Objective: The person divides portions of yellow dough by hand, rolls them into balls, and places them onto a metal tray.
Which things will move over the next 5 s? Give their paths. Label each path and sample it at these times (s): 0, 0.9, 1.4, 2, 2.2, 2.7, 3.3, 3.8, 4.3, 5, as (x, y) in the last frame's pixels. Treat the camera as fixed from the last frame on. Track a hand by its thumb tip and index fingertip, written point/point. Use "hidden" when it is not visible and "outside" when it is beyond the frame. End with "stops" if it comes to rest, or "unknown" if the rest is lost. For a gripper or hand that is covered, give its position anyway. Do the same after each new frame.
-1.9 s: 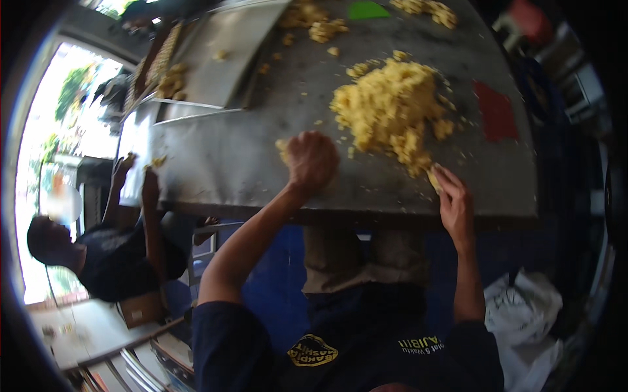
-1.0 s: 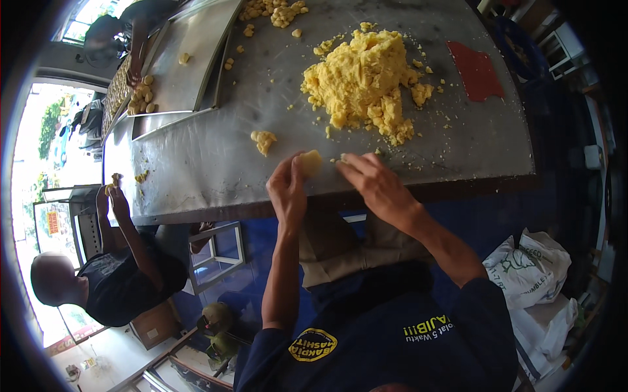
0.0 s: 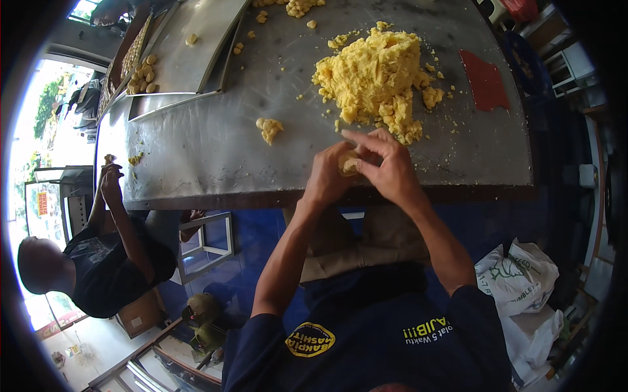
yellow dough ball: (348, 164) (320, 161) (306, 160) (309, 170) (210, 62) (201, 45) stops
small lump of dough: (269, 128) (269, 128) (269, 128) (269, 128) (269, 128) (250, 125) (268, 125) stops
left hand: (361, 170)/(355, 155) (322, 153)/(325, 150) (304, 141)/(305, 140) (292, 161)/(296, 143) (253, 132)/(249, 110) (237, 130)/(247, 127) (266, 151)/(267, 135) (309, 124)/(301, 122) (313, 121)/(306, 114) (301, 158)/(296, 152)
right hand: (354, 166)/(345, 140) (416, 144)/(410, 127) (417, 140)/(413, 117) (415, 148)/(412, 121) (414, 138)/(408, 117) (425, 150)/(419, 127) (412, 142)/(411, 119) (426, 147)/(419, 126) (438, 145)/(431, 120) (393, 165)/(380, 148)

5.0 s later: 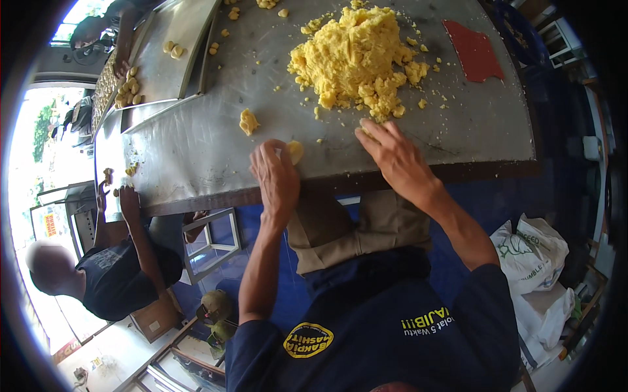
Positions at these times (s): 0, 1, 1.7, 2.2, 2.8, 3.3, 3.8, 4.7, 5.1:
yellow dough ball: (293, 152) (335, 149) hidden hidden hidden (297, 148) (189, 55) (183, 40) (183, 40)
small lump of dough: (248, 122) (248, 122) (248, 122) (248, 122) (248, 122) (248, 122) (248, 122) (255, 106) (256, 116)
left hand: (285, 150)/(280, 145) (348, 153)/(339, 143) (336, 133)/(336, 141) (326, 135)/(330, 131) (299, 139)/(296, 134) (285, 105)/(280, 103) (233, 127)/(224, 105) (264, 113)/(263, 108) (279, 154)/(279, 138)
right hand: (381, 148)/(365, 131) (340, 157)/(326, 142) (408, 125)/(422, 100) (420, 32)/(420, 24) (391, 119)/(399, 80) (399, 119)/(395, 86) (398, 115)/(393, 90) (410, 109)/(405, 90) (414, 101)/(408, 76)

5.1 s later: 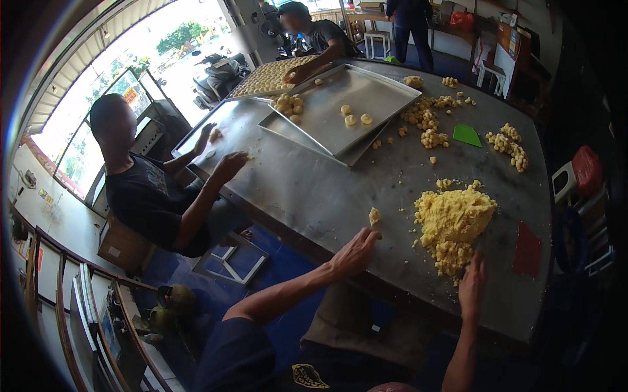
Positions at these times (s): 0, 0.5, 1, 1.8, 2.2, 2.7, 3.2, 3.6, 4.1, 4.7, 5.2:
yellow dough ball: hidden hidden hidden (412, 249) (420, 254) (418, 262) (402, 258) (389, 255) (374, 251) (370, 265) (330, 114)
left hand: (370, 250)/(379, 240) (400, 238)/(399, 223) (395, 239)/(394, 226) (408, 243)/(405, 241) (420, 258)/(417, 252) (420, 271)/(423, 257) (418, 246)/(418, 261) (407, 252)/(403, 260) (388, 244)/(389, 240) (379, 254)/(387, 243) (384, 219)/(382, 213)
right hand: (471, 271)/(478, 252) (470, 271)/(470, 260) (468, 291)/(467, 271) (468, 276)/(470, 263) (426, 264)/(425, 251) (420, 265)/(423, 249) (461, 263)/(466, 246) (474, 266)/(475, 258) (456, 273)/(466, 256) (454, 277)/(465, 255) (469, 268)/(472, 254)

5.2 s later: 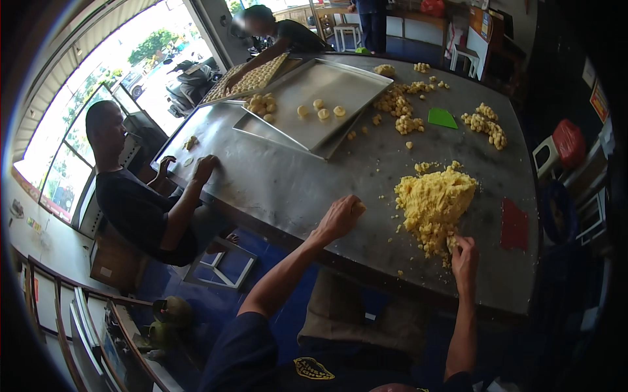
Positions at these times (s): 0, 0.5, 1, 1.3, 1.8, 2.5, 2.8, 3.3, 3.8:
yellow dough ball: hidden hidden hidden hidden hidden hidden hidden (368, 244) (383, 237)
left hand: (362, 209)/(360, 203) (364, 201)/(363, 205) (363, 194)/(361, 194) (352, 214)/(360, 207) (376, 228)/(374, 215) (375, 218)/(375, 211) (372, 228)/(368, 219) (363, 235)/(360, 229) (379, 233)/(377, 230)
right hand: (454, 247)/(455, 233) (452, 255)/(457, 236) (448, 251)/(448, 236) (455, 253)/(454, 239) (453, 249)/(453, 237) (454, 273)/(454, 253) (454, 270)/(457, 250) (446, 274)/(441, 263) (441, 273)/(441, 258)

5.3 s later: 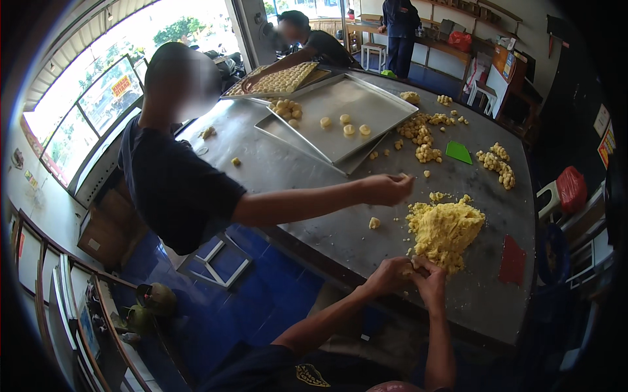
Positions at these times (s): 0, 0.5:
left hand: (410, 280)/(410, 269) (412, 259)/(407, 266)
right hand: (410, 272)/(414, 258) (437, 271)/(445, 255)

